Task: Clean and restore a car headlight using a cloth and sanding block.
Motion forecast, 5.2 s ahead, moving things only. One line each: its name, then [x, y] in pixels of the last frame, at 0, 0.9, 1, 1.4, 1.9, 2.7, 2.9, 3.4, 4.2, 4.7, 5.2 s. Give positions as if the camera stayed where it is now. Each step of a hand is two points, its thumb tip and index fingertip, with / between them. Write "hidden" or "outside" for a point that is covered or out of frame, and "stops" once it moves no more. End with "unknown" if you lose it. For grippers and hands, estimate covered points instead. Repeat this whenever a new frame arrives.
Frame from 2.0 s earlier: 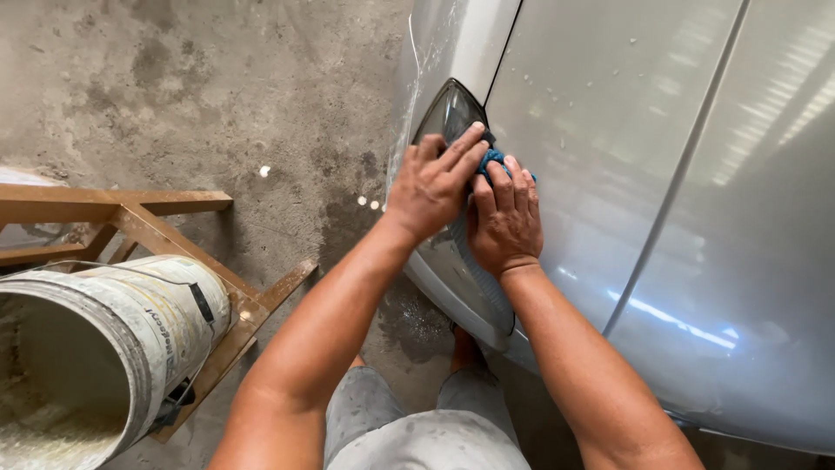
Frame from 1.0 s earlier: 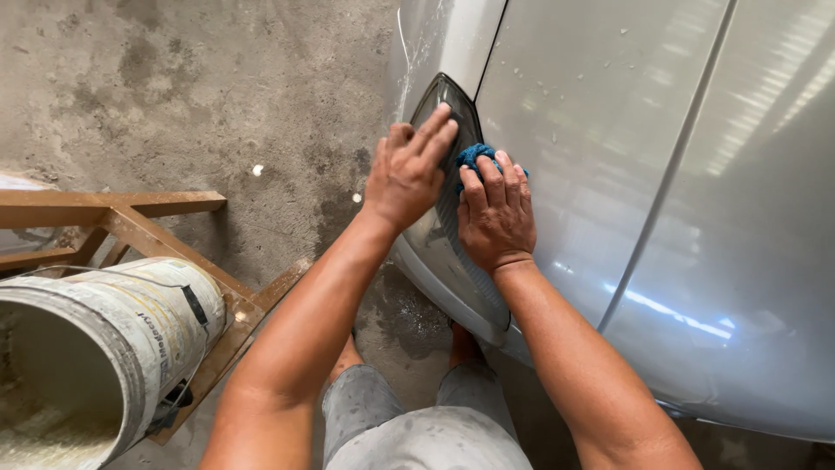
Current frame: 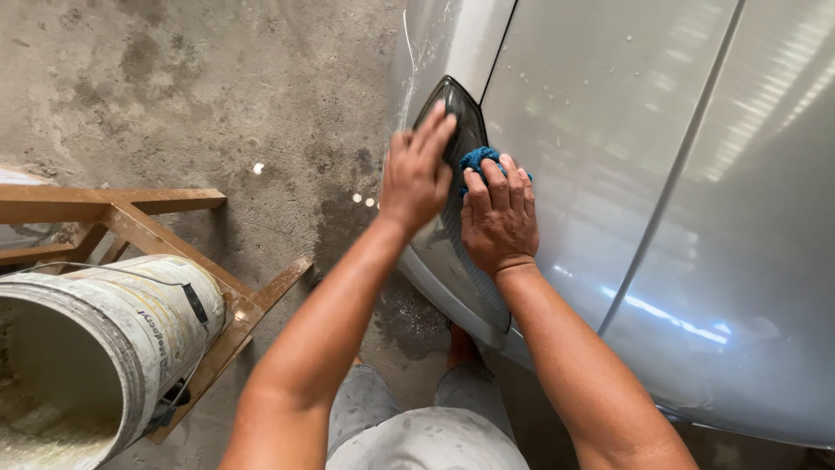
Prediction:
dark sanding block: hidden [438, 124] [437, 126] [431, 130] [424, 138] [398, 200] [423, 141] [425, 137] [403, 192] [414, 201] [412, 206]
left hand: [440, 164]/[451, 118] [438, 154]/[441, 109] [433, 186]/[436, 140] [432, 157]/[435, 111] [422, 162]/[425, 121] [397, 212]/[399, 181] [419, 160]/[420, 123] [424, 153]/[426, 114] [403, 205]/[400, 168] [414, 216]/[410, 176] [420, 223]/[414, 183]

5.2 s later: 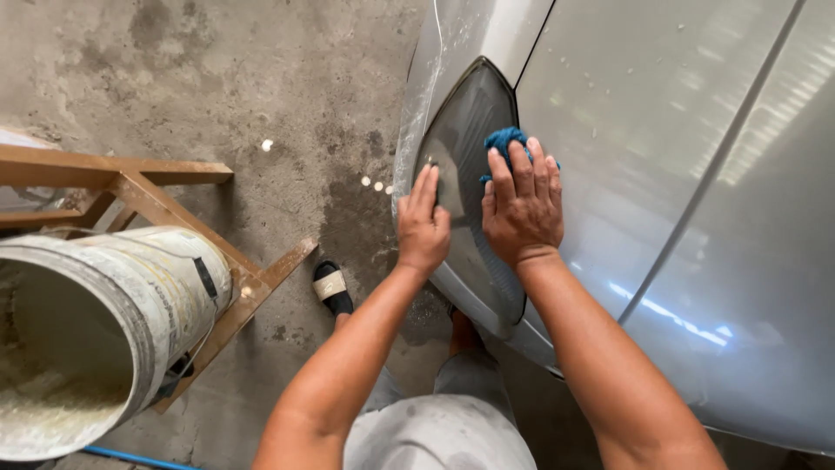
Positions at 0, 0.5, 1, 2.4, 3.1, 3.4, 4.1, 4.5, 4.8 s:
blue cloth: [509, 146] [424, 106] [453, 214] [527, 148] stops
dark sanding block: [434, 187] [360, 254] [381, 263] [463, 126] [458, 180] [469, 117] [469, 127] [472, 127] [450, 201]
left hand: [441, 204]/[438, 163] [360, 266]/[362, 232] [381, 275]/[379, 240] [458, 159]/[458, 116] [461, 215]/[467, 171] [472, 153]/[476, 103] [468, 164]/[474, 118] [471, 164]/[478, 118] [451, 231]/[458, 192]
right hand: [490, 185]/[495, 148] [422, 147]/[413, 111] [483, 247]/[453, 228] [508, 193]/[514, 155] stops

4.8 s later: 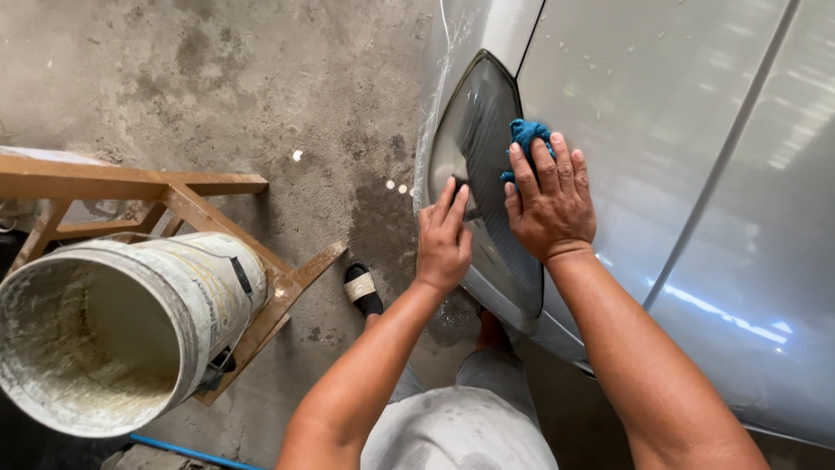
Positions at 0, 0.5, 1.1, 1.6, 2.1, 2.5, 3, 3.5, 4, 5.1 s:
dark sanding block: [458, 196] [455, 195] [453, 189] [446, 186] [445, 184] [443, 176] [444, 183] [434, 199] [432, 199] [429, 194]
left hand: [462, 225]/[465, 186] [460, 221]/[460, 180] [453, 216]/[455, 177] [444, 214]/[450, 175] [443, 209]/[447, 169] [441, 203]/[446, 162] [443, 208]/[447, 169] [434, 216]/[439, 180] [431, 211]/[434, 175] [430, 211]/[428, 179]

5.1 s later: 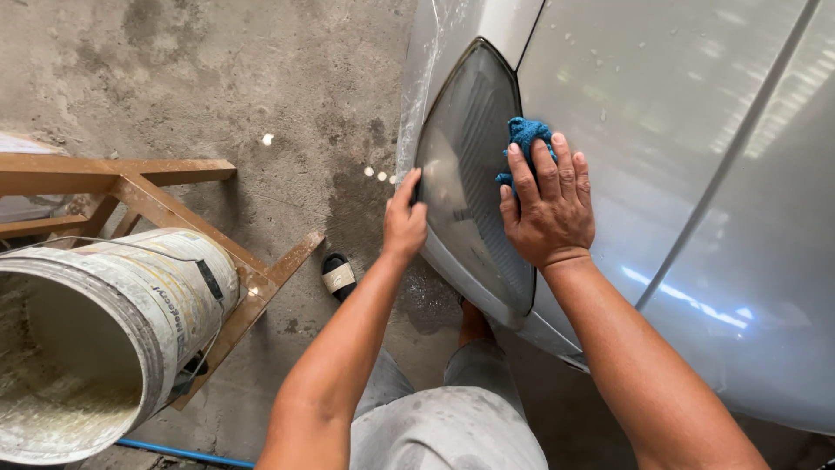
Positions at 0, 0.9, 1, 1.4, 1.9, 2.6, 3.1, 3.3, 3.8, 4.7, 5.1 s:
blue cloth: [527, 137] [529, 138] [528, 136] [527, 136] [418, 115] [538, 149] [534, 155] stops
dark sanding block: [416, 189] [421, 211] [426, 183] [439, 210] [373, 280] [434, 230] [464, 222] [457, 137] [449, 133] [437, 180] [447, 227]
left hand: [417, 207]/[416, 173] [425, 223]/[420, 188] [428, 199]/[424, 162] [437, 235]/[437, 192] [377, 299]/[379, 261] [440, 254]/[433, 215] [478, 249]/[473, 214] [468, 173]/[463, 132] [457, 165]/[449, 122] [446, 204]/[439, 168] [460, 253]/[450, 218]
right hand: [505, 190]/[512, 148] [506, 188]/[514, 146] [505, 188]/[512, 146] [500, 191]/[513, 146] [416, 151]/[410, 116] [523, 205]/[512, 171] [513, 204]/[521, 164] stops

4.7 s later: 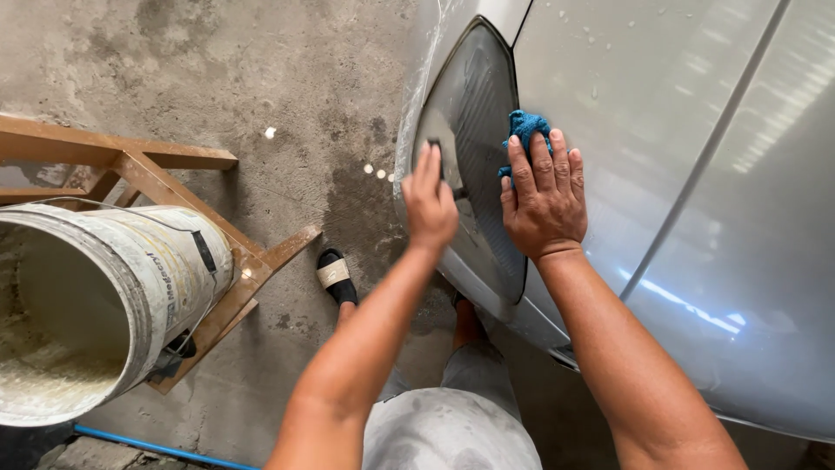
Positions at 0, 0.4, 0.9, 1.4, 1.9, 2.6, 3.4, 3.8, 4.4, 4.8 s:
blue cloth: [527, 131] [526, 130] [528, 129] [531, 128] [529, 128] [526, 130] [525, 132] [528, 135] [408, 122] [425, 215]
dark sanding block: [433, 158] [441, 205] [441, 215] [433, 211] [426, 219] [431, 230] [431, 174] [443, 154] [359, 251] [350, 266]
left hand: [441, 182]/[435, 145] [453, 231]/[444, 195] [446, 232]/[437, 199] [439, 228]/[429, 194] [432, 232]/[422, 200] [440, 238]/[428, 211] [443, 200]/[434, 163] [450, 192]/[447, 149] [357, 265]/[361, 230] [351, 279]/[354, 243]
right hand: [506, 178]/[516, 137] [506, 178]/[516, 136] [507, 175]/[514, 134] [508, 176]/[517, 137] [507, 178]/[515, 139] [506, 178]/[516, 138] [505, 180]/[514, 140] [502, 182]/[514, 139] [413, 151]/[407, 125] [451, 244]/[432, 220]

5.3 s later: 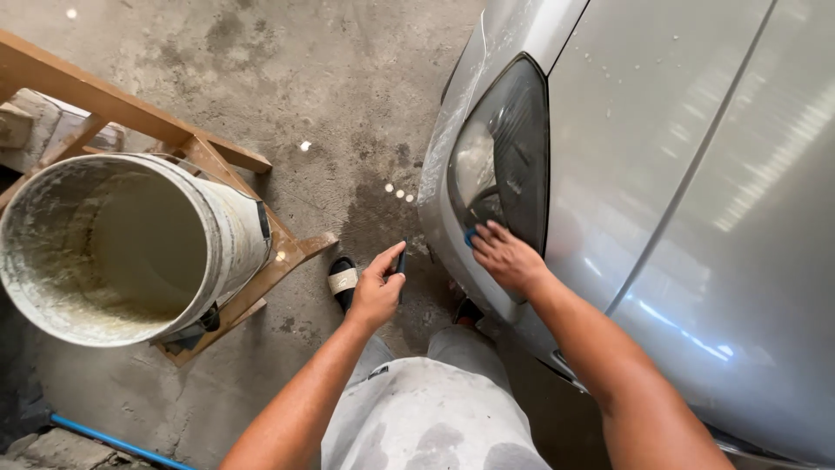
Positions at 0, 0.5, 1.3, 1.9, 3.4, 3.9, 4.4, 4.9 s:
blue cloth: [472, 238] [478, 283] [409, 319] [403, 243] [551, 171] [533, 261] [477, 205] [590, 273]
dark sanding block: [399, 262] [436, 274] [416, 277] [429, 241] [491, 246] [440, 280] [410, 239] [487, 237]
left hand: [400, 276]/[403, 245] [424, 279]/[438, 241] [396, 286]/[417, 248] [394, 270]/[408, 215] [502, 148]/[526, 179] [497, 228]/[511, 257] [475, 158]/[470, 178] [559, 244]/[567, 265]
right hand: [488, 263]/[475, 248] [482, 269]/[474, 252] [411, 275]/[411, 262] [442, 233]/[437, 227] [498, 241]/[496, 243] [439, 277]/[441, 278] [409, 236]/[412, 249] [482, 224]/[483, 244]

